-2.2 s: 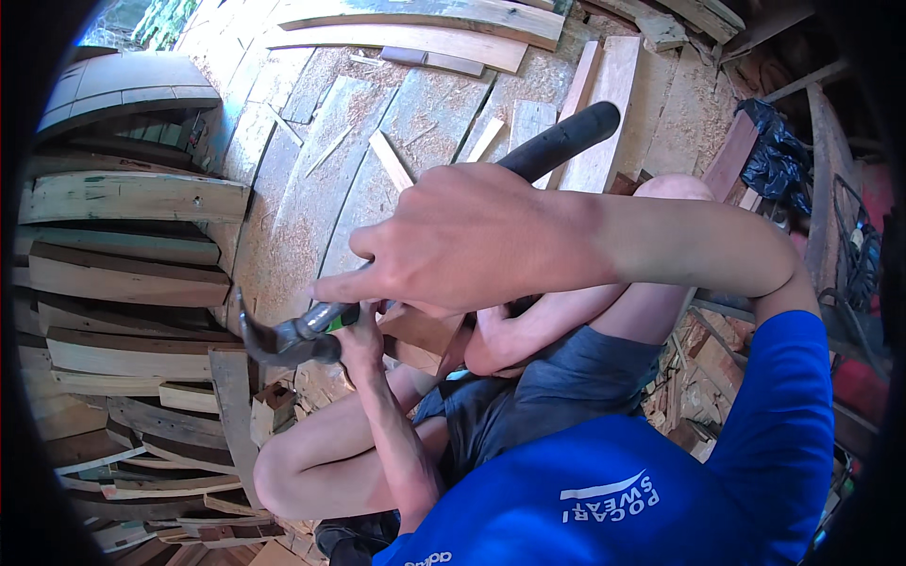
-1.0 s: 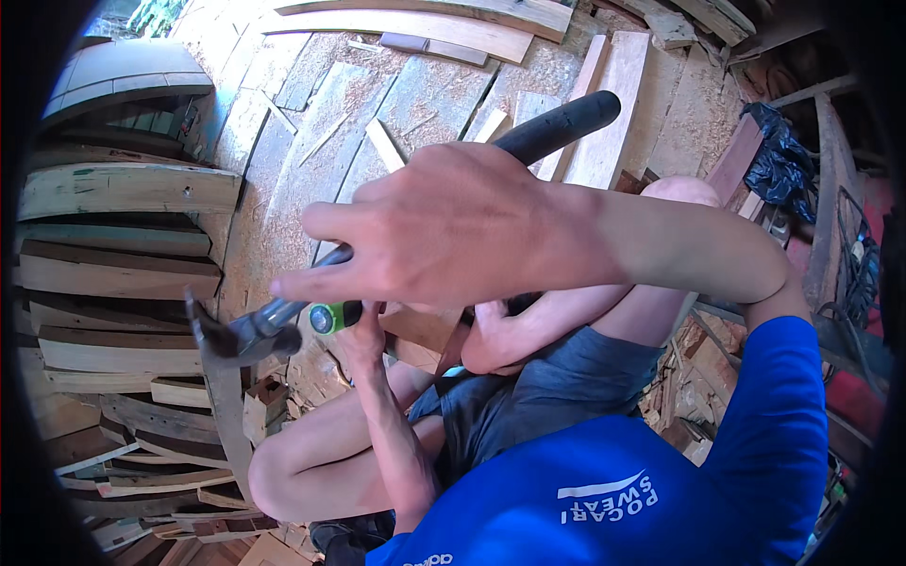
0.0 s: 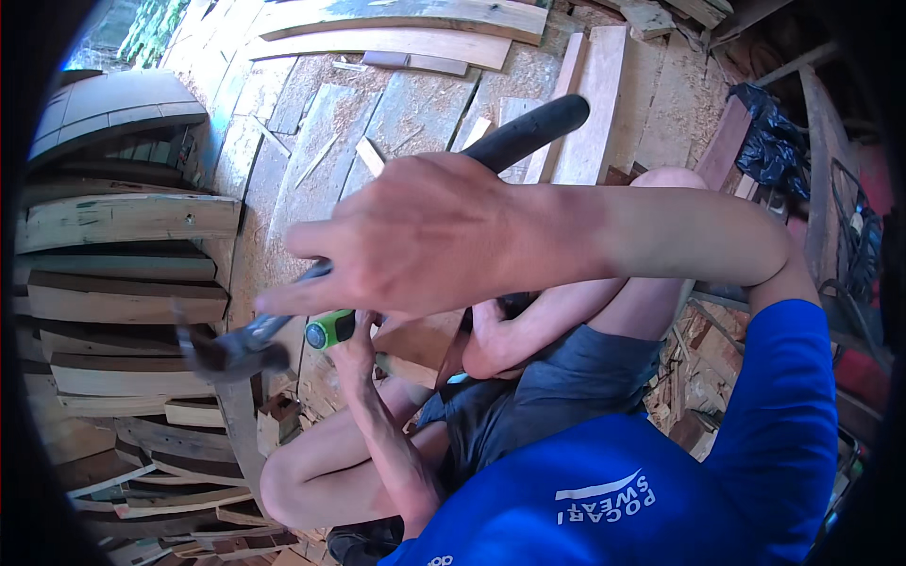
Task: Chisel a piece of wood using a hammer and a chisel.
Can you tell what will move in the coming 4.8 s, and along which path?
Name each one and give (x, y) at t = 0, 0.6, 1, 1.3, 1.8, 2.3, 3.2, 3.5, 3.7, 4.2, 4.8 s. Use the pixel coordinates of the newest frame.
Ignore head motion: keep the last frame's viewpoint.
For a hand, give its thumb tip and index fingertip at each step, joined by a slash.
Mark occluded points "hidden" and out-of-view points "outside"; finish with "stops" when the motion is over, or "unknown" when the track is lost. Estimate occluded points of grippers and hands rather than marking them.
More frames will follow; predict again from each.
claw hammer with black handle: (361, 248) (345, 254) (327, 277) (306, 287) (337, 243) (362, 234) (342, 232) (352, 246) (394, 237) (363, 246) (386, 171)
green-handled chisel: (347, 323) (342, 327) (338, 330) (342, 325) (348, 317) (353, 311) (372, 317) (367, 309) (376, 305) (354, 321) (366, 297)
left hand: (366, 304)/(358, 297) (359, 308)/(362, 304) (358, 309)/(361, 305) (355, 311)/(353, 304) (369, 302)/(369, 306) (379, 306)/(379, 303) (390, 316)/(379, 310) (371, 309)/(355, 300) (369, 309)/(355, 302) (372, 308)/(354, 295) (369, 300)/(356, 285)
right hand: (353, 285)/(279, 303) (341, 284)/(263, 307) (350, 302)/(281, 319) (333, 323)/(268, 332) (336, 275)/(274, 297) (334, 282)/(273, 303) (357, 262)/(277, 273) (374, 278)/(291, 290) (392, 266)/(332, 280) (365, 282)/(292, 300) (377, 200)/(318, 194)

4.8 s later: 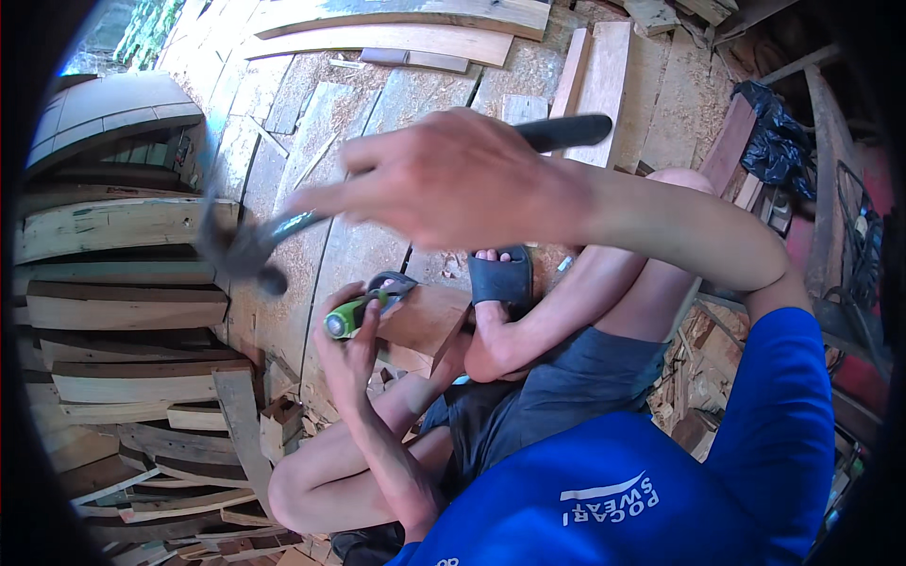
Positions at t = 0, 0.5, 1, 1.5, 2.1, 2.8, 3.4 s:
claw hammer with black handle: (389, 181) (535, 154) (531, 168) stops
green-handled chisel: (368, 303) (317, 303) (443, 288) (503, 224) (503, 219) (498, 258) (525, 331)
tapered reddish wood block: (423, 325) (423, 325) (423, 325) (421, 326) (368, 271) (417, 254) (424, 256)
left hand: (371, 306)/(358, 291) (334, 338)/(288, 329) (478, 352)/(483, 316) (436, 350)/(378, 350) (379, 334)/(332, 318) (474, 296)/(430, 295) (476, 291)/(416, 287)
right hand: (379, 208)/(316, 203) (502, 147)/(494, 133) (466, 276)/(452, 301) (497, 259)/(502, 255) (502, 256)/(501, 250) (505, 294)/(498, 266) (536, 363)/(533, 333)

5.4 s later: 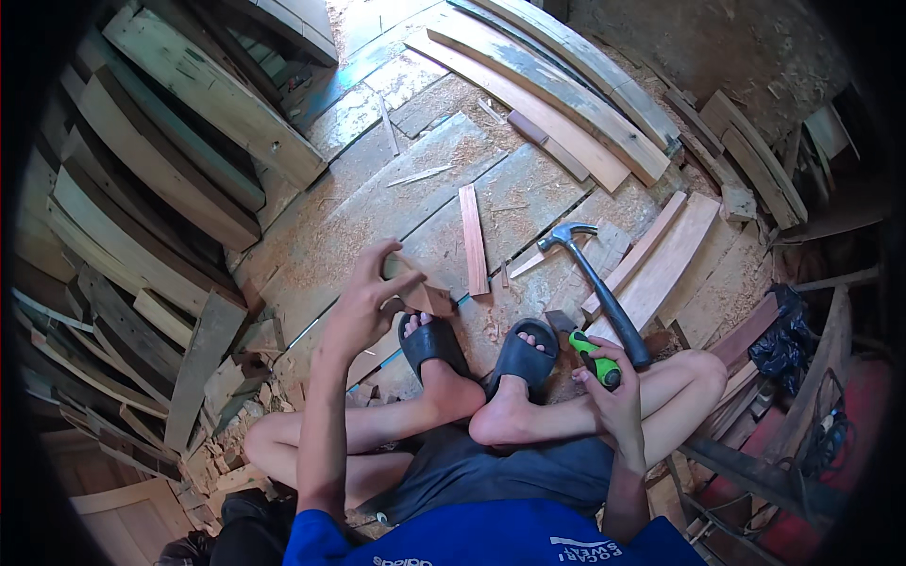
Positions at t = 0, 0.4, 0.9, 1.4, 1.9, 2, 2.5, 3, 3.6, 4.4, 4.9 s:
green-handled chisel: (583, 344) (588, 338) (619, 377) (506, 396) (455, 350) (472, 353) (495, 351) (488, 361) (506, 357) (508, 346) (511, 340)
tapered reddish wood block: (418, 287) (465, 332) (481, 350) (475, 342) (472, 349) (480, 350) (480, 350) (482, 349) (485, 347) (480, 346) (478, 344)
left hand: (398, 307)/(414, 275) (441, 362)/(477, 335) (475, 348)/(460, 298) (464, 332)/(462, 301) (471, 336)/(465, 297) (476, 340)/(470, 299) (485, 352)/(478, 306) (489, 354)/(473, 311) stops
right hand: (583, 376)/(590, 356) (593, 357)/(609, 329) (674, 355)/(708, 320) (599, 363)/(587, 294) (530, 300)/(557, 250) (560, 320)/(591, 271) (606, 347)/(627, 301) (607, 379)/(607, 329) (515, 330)/(544, 316) (526, 314)/(560, 306) (524, 301)/(557, 293)

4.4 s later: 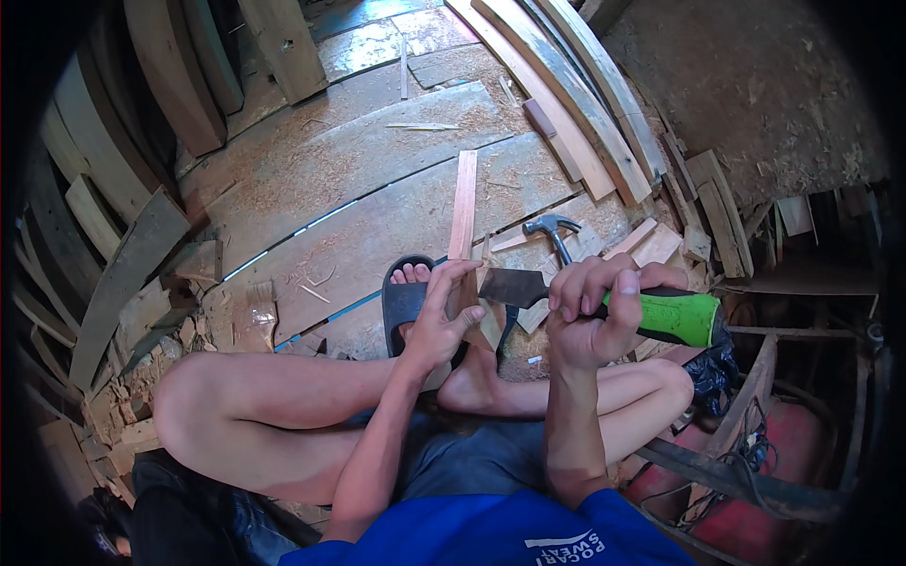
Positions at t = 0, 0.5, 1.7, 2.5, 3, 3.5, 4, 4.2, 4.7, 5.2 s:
green-handled chisel: (587, 301) (590, 296) hidden (586, 290) (584, 287) (586, 279) (576, 273) (558, 256) (547, 240) (553, 219)
left hand: (486, 314)/(479, 266) (486, 313)/(478, 265) (486, 312)/(476, 264) (483, 313)/(476, 264) (485, 311)/(474, 263) (484, 310)/(475, 262) (482, 304)/(470, 257) (476, 301)/(467, 257) (463, 293)/(458, 250) (626, 236)/(605, 132)

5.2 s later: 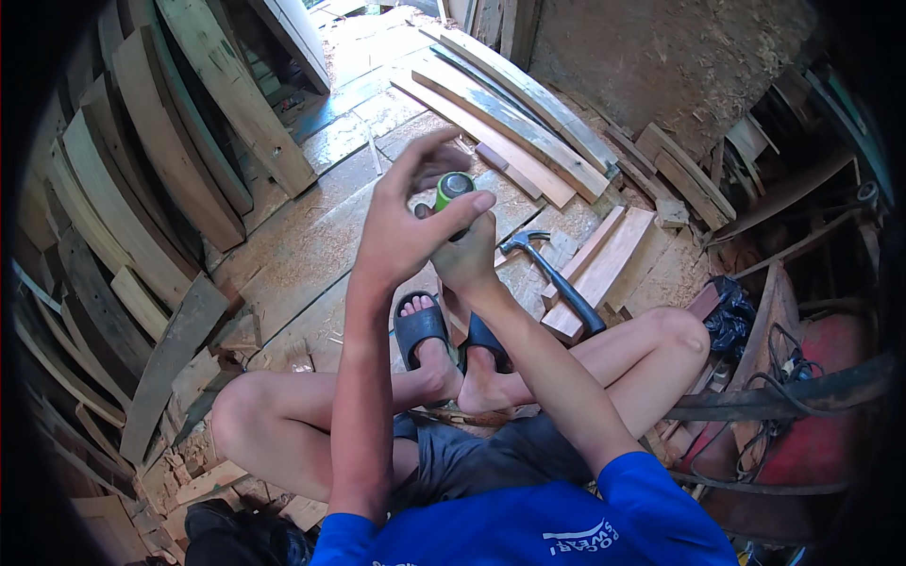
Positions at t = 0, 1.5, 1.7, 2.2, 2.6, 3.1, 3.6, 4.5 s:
claw hammer with black handle: (561, 283) (561, 283) (559, 283) (555, 273) (548, 224) (598, 99) (579, 93) (500, 35)
green-handled chisel: (452, 209) (416, 216) (417, 220) (406, 218) (408, 223) (442, 212) stops
left hand: (477, 195)/(455, 145) (453, 194)/(437, 199) (450, 195)/(432, 198) (438, 196)/(423, 201) (445, 204)/(435, 215) (473, 199)/(459, 208) stops
right hand: (414, 218)/(434, 192) (546, 237)/(551, 231) (544, 281)/(553, 267) (543, 273)/(548, 273) (540, 235)/(547, 239) (588, 146)/(602, 143) (576, 152)/(588, 138) (576, 125)/(533, 61)

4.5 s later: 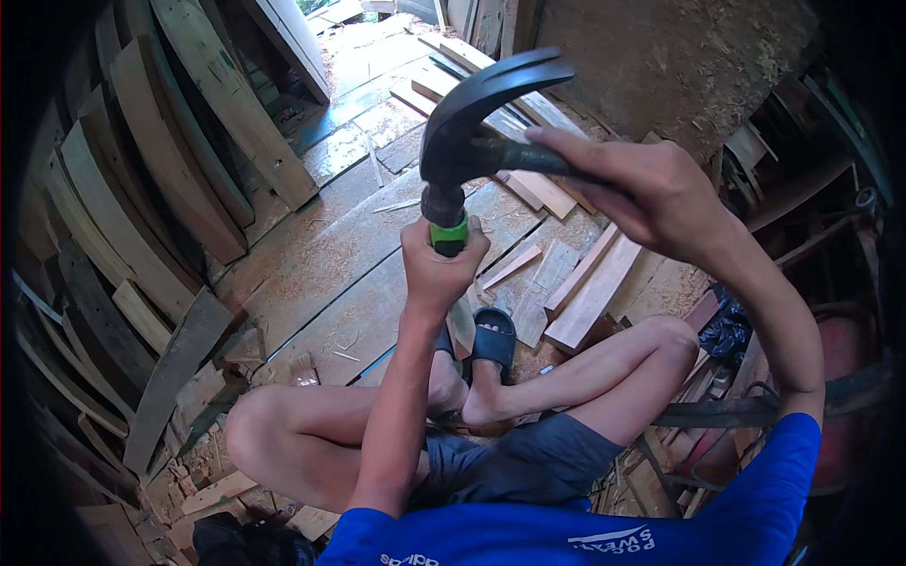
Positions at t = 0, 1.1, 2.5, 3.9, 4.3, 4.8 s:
claw hammer with black handle: (566, 166) (549, 164) (560, 145) (573, 102) (615, 85) (534, 182)
right hand: (586, 156)/(547, 94) (588, 161)/(543, 114) (580, 165)/(536, 109) (600, 157)/(570, 78) (609, 137)/(590, 65) (573, 191)/(520, 139)

